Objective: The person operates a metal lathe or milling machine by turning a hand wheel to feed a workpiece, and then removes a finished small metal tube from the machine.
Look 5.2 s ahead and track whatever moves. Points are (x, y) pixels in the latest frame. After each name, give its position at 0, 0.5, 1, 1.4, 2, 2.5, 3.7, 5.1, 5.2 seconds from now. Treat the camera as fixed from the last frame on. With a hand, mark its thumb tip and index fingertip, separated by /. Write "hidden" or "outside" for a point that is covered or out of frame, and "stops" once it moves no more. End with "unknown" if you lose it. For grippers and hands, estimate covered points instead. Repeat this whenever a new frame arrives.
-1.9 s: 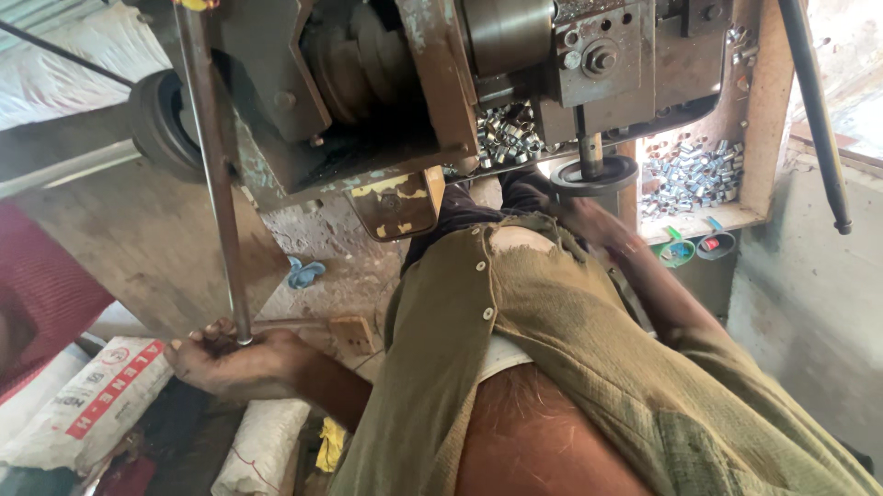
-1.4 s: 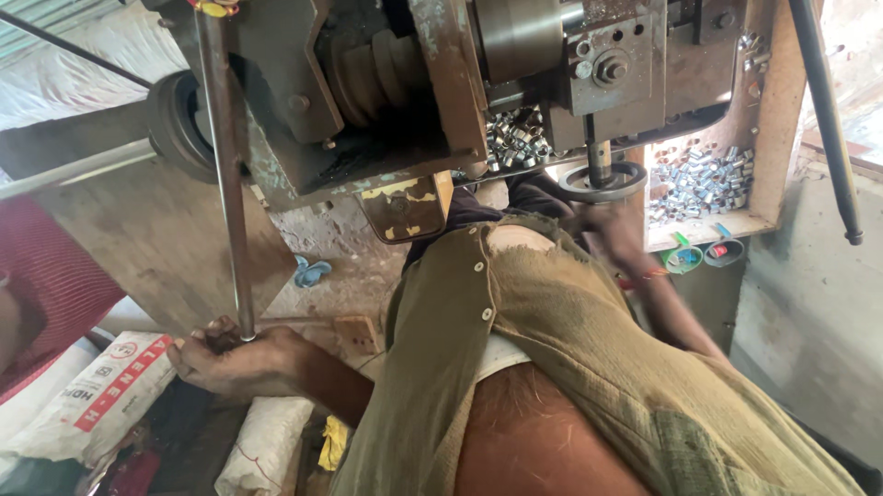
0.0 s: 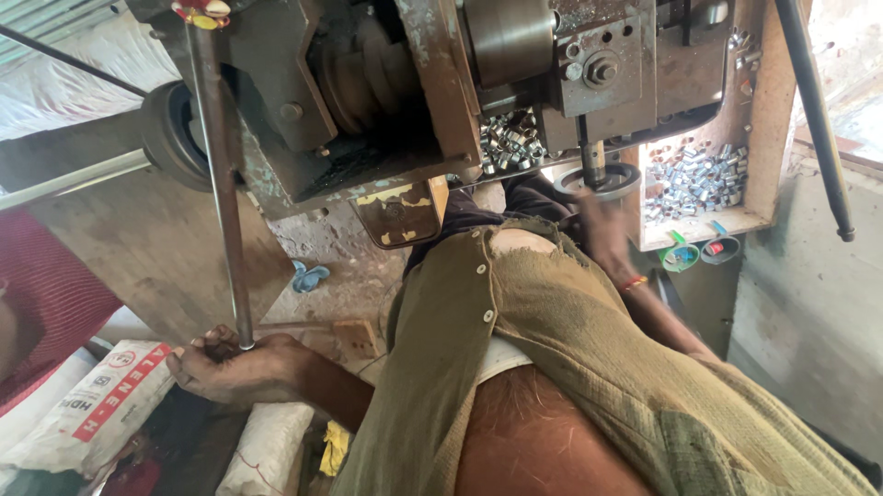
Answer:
black hand wheel: (597, 180) (588, 176) (596, 175) (594, 177) (594, 178) (594, 177) (593, 176) (581, 168) (578, 169)
long shiny steel lever: (223, 186) (218, 186) (221, 179) (220, 184) (219, 186) (218, 183) (219, 186) (253, 192) (258, 198)
left hand: (186, 356)/(176, 348) (189, 356)/(183, 345) (183, 354)/(168, 347) (181, 355)/(168, 347) (181, 355)/(172, 344) (186, 353)/(174, 343) (187, 357)/(172, 351) (265, 328)/(259, 325) (306, 325)/(269, 324)
right hand: (588, 190)/(579, 202) (568, 209)/(560, 205) (577, 203)/(569, 209) (576, 199)/(573, 202) (661, 169)/(624, 206) (559, 188)/(564, 193) (571, 193)/(567, 190) (587, 182)/(578, 179) (595, 180)/(592, 176)

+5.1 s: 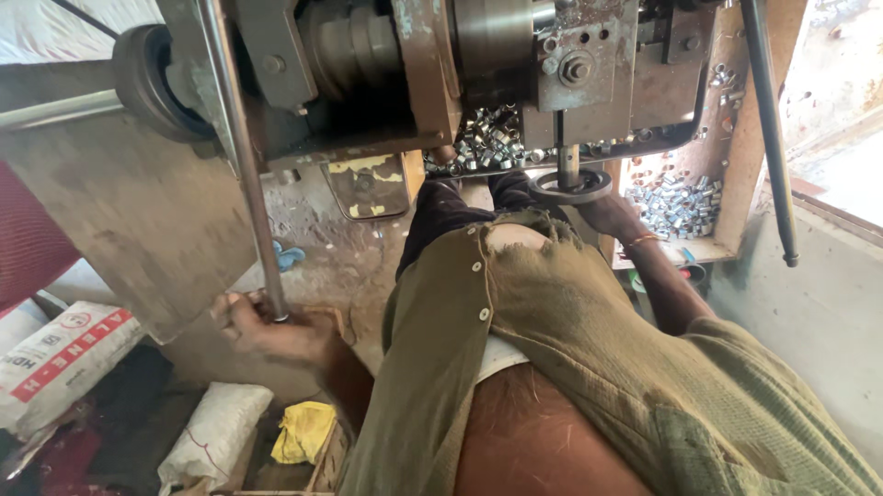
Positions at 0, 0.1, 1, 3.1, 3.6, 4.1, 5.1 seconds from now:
black hand wheel: (570, 186) (568, 186) (586, 191) (586, 191) (586, 191) (586, 191) (590, 207)
long shiny steel lever: (246, 163) (253, 165) (265, 176) (267, 160) (280, 164) (280, 164) (241, 169)
dark metal lever: (770, 127) (770, 127) (859, 16) (803, 146) stops
small metal tube: (544, 12) (544, 12) (544, 12) outside hidden hidden hidden
left hand: (239, 306)/(232, 303) (286, 303)/(247, 298) (268, 298)/(261, 292) (255, 304)/(250, 299) (291, 306)/(265, 301) (294, 311)/(263, 303) (191, 354)/(197, 334)
right hand: (573, 202)/(565, 198) (581, 201)/(578, 197) (864, 88)/(881, 105) outside outside outside (549, 211)/(549, 199)

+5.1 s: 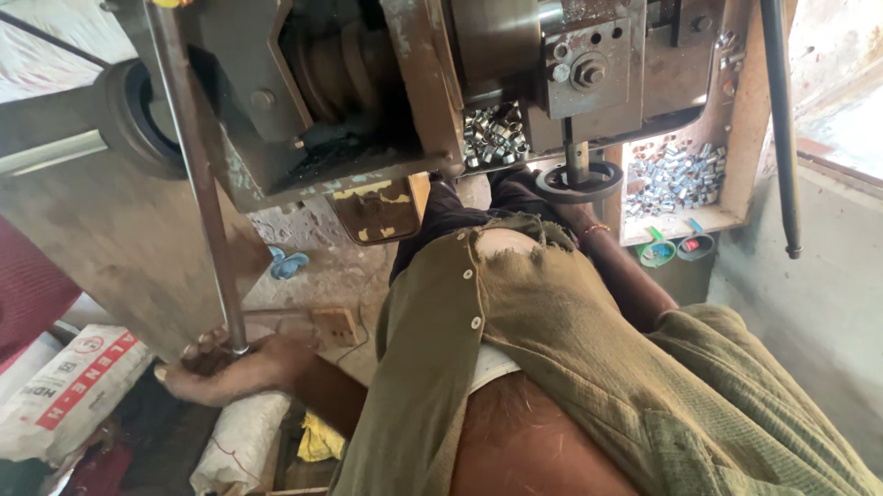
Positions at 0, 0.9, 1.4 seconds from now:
long shiny steel lever: (199, 182) (187, 189) (181, 187)
left hand: (169, 376)/(176, 353) (157, 376)/(137, 364) (146, 381)/(138, 361)
right hand: (536, 188)/(536, 175) (596, 209)/(581, 207) (553, 194)/(561, 185)

